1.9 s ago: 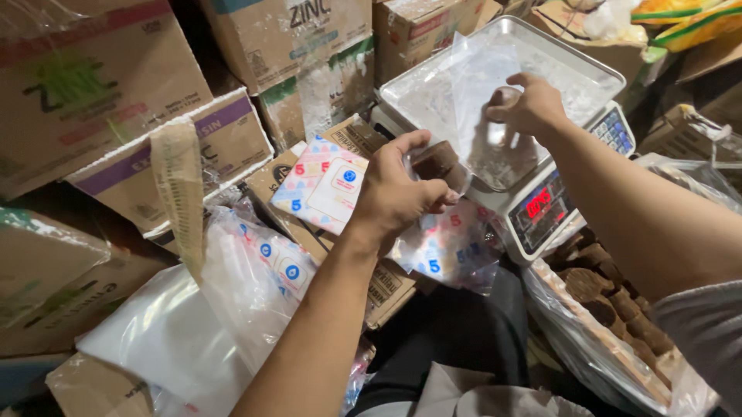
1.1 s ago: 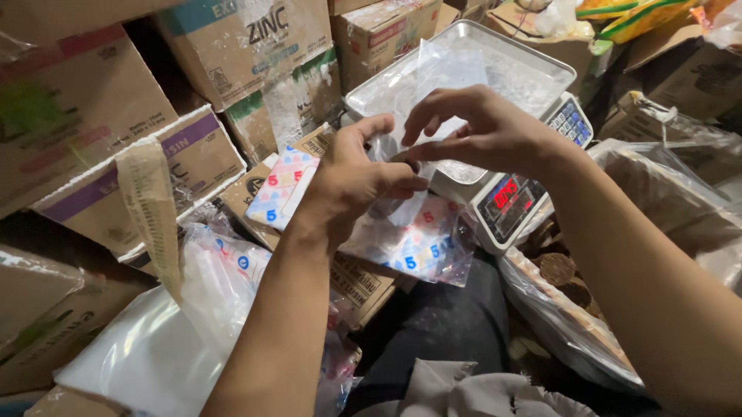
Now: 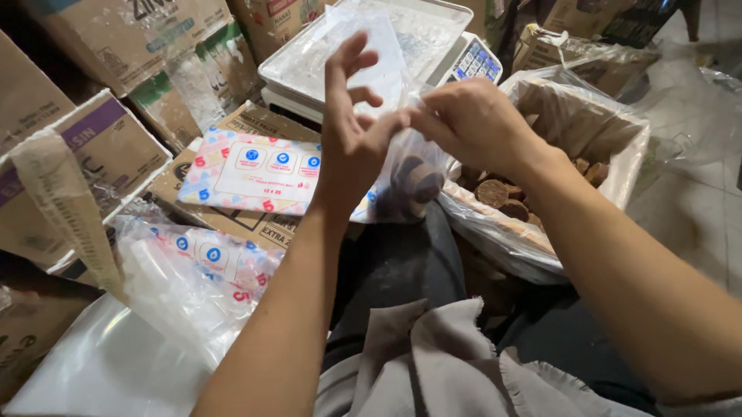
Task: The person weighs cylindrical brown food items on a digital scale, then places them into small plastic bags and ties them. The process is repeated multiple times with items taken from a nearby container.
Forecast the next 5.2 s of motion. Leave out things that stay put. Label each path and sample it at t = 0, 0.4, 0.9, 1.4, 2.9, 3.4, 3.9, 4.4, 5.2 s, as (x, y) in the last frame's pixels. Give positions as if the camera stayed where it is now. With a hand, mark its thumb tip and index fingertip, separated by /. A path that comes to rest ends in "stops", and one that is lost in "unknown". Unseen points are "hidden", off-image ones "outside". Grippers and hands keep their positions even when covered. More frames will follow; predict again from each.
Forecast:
small clear plastic bag: (412, 171) (430, 203) (454, 234) (467, 214) (470, 204) (471, 253) (458, 250) (448, 241) (448, 256)
left hand: (400, 128)/(372, 56) (445, 137)/(459, 152) (483, 202)/(489, 197) (478, 205)/(481, 201) (496, 166)/(494, 154) (468, 218)/(463, 195) (448, 201)/(432, 173) (449, 195)/(417, 152) (446, 189)/(451, 149)
right hand: (402, 118)/(439, 134) (393, 73)/(431, 64) (454, 201)/(496, 181) (537, 198)/(525, 199) (506, 154)/(484, 158) (459, 198)/(459, 185) (448, 193)/(456, 190) (463, 200)/(466, 188) (454, 207)/(450, 202)

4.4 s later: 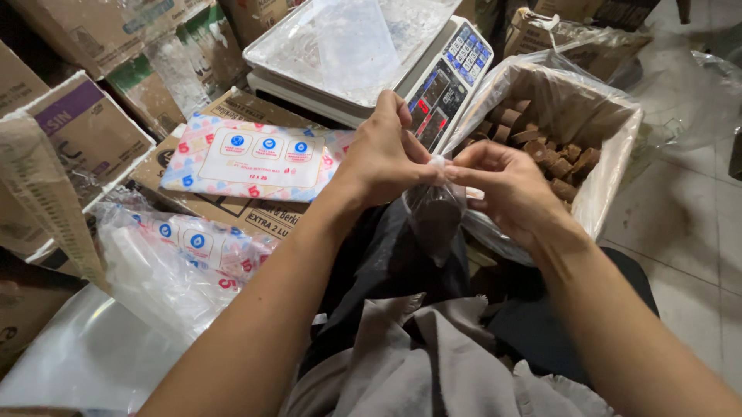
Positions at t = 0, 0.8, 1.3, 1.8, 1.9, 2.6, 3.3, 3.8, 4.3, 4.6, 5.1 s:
small clear plastic bag: (435, 214) (434, 229) (435, 206) (462, 180) (468, 178) (618, 200) hidden hidden hidden hidden hidden
left hand: (436, 167)/(403, 124) (432, 160)/(437, 117) (440, 165)/(448, 153) (455, 145)/(471, 134) (462, 131)/(479, 132) (604, 148)/(594, 143) (641, 198)/(631, 193) (602, 192)/(595, 188) (453, 159)/(453, 155) (379, 159)/(378, 154) (350, 175)/(347, 170)
right hand: (451, 172)/(454, 161) (441, 179)/(437, 175) (442, 135)/(444, 143) (491, 102)/(488, 142) (506, 87)/(493, 124) (640, 203)/(615, 201) (665, 216)/(653, 215) (650, 210)/(641, 208) (470, 167)/(462, 164) (403, 181)/(390, 172) (372, 178)/(372, 183)

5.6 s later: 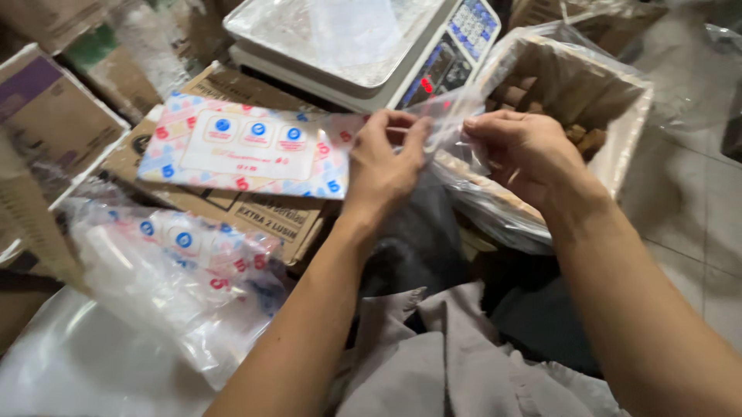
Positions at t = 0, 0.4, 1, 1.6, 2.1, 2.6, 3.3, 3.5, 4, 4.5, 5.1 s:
small clear plastic bag: (446, 125) (501, 118) (490, 174) (468, 159) (461, 161) (468, 165) (463, 164) (467, 162) stops
wide brown cylindrical piece: hidden hidden hidden hidden (536, 146) hidden hidden hidden outside (356, 19) (358, 17)
small brown cylindrical piece: hidden hidden hidden hidden hidden hidden hidden hidden (375, 14) (366, 42) (366, 40)
left hand: (429, 120)/(417, 126) (524, 111)/(528, 124) (486, 158)/(470, 143) (446, 148)/(456, 132) (436, 160)/(446, 145) (440, 161)/(450, 149) (434, 153)/(449, 142) stops
right hand: (475, 124)/(475, 127) (537, 145)/(537, 138) (529, 165)/(529, 160) (511, 187)/(518, 163) (533, 153)/(540, 141) (496, 172)/(502, 171) (478, 167)/(479, 171) (496, 139)/(501, 140) outside (366, 1)/(382, 7) (508, 156)/(518, 166)

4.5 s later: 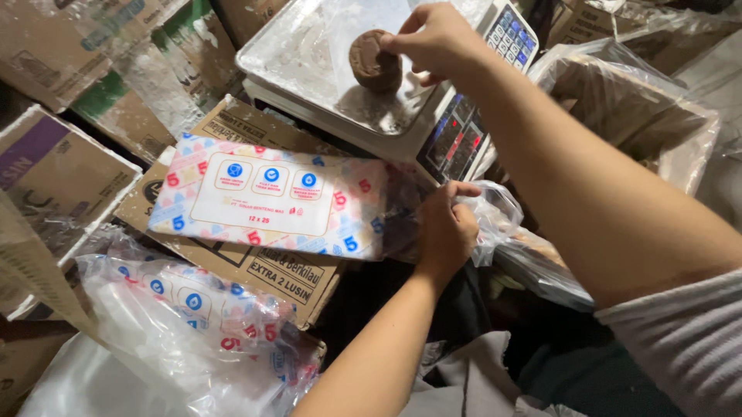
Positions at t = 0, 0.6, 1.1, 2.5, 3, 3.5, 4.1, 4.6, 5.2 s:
stack of brown cylindrical pieces: hidden hidden (531, 202) hidden (407, 37) stops
small brown cylindrical piece: hidden hidden hidden hidden hidden (542, 176) (542, 176) (545, 177) (430, 27)
right hand: (385, 37)/(403, 39) (540, 185)/(550, 194) (527, 199)/(542, 201) unknown

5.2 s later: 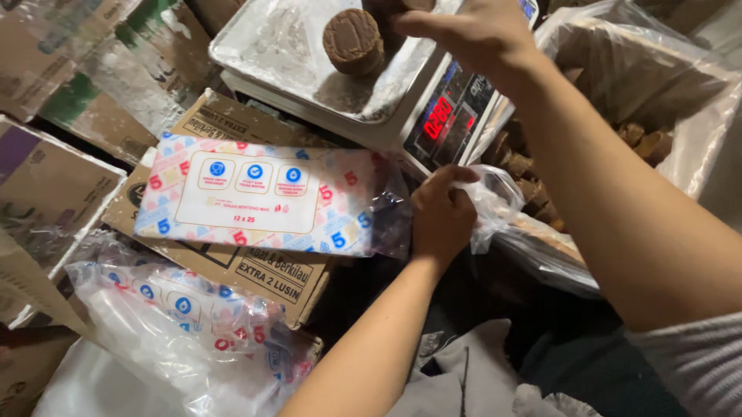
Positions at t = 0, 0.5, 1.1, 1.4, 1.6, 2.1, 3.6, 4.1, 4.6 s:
wide brown cylindrical piece: (351, 38) (351, 38) (353, 45) (434, 38) (517, 91) (557, 198) hidden hidden hidden
small brown cylindrical piece: (406, 9) outside hidden hidden hidden hidden hidden hidden hidden
right hand: (411, 29)/(429, 4) outside (371, 82)/outside (435, 85)/outside (499, 126)/(518, 31) (547, 215)/(560, 171) (372, 57)/(389, 17) unknown

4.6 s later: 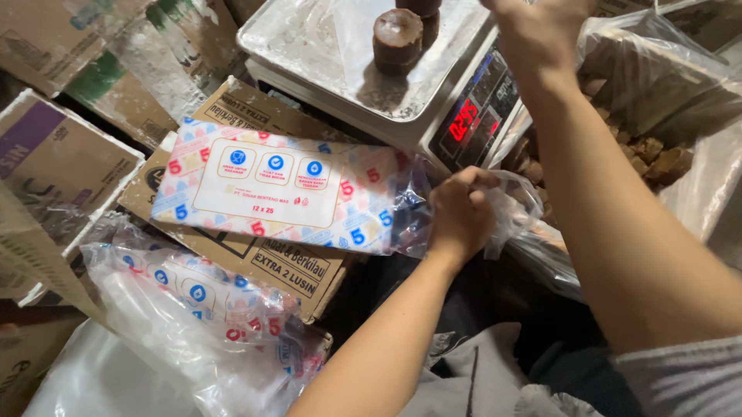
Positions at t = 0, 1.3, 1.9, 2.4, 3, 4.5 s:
small clear plastic bag: (511, 208) (510, 210) (513, 208) (513, 210) (512, 209) (672, 211)
small brown cylindrical piece: (395, 60) (395, 60) (390, 56) (384, 51) (429, 38) hidden
stack of brown cylindrical pieces: (421, 16) (421, 16) outside outside (468, 5) outside
small brown piece with pale top: (398, 34) (398, 33) (395, 29) (390, 26) (438, 7) (695, 193)
left hand: (475, 191)/(492, 180) (473, 197)/(492, 185) (473, 194)/(493, 183) (474, 199)/(495, 186) (476, 200)/(489, 184) (681, 215)/(712, 168)

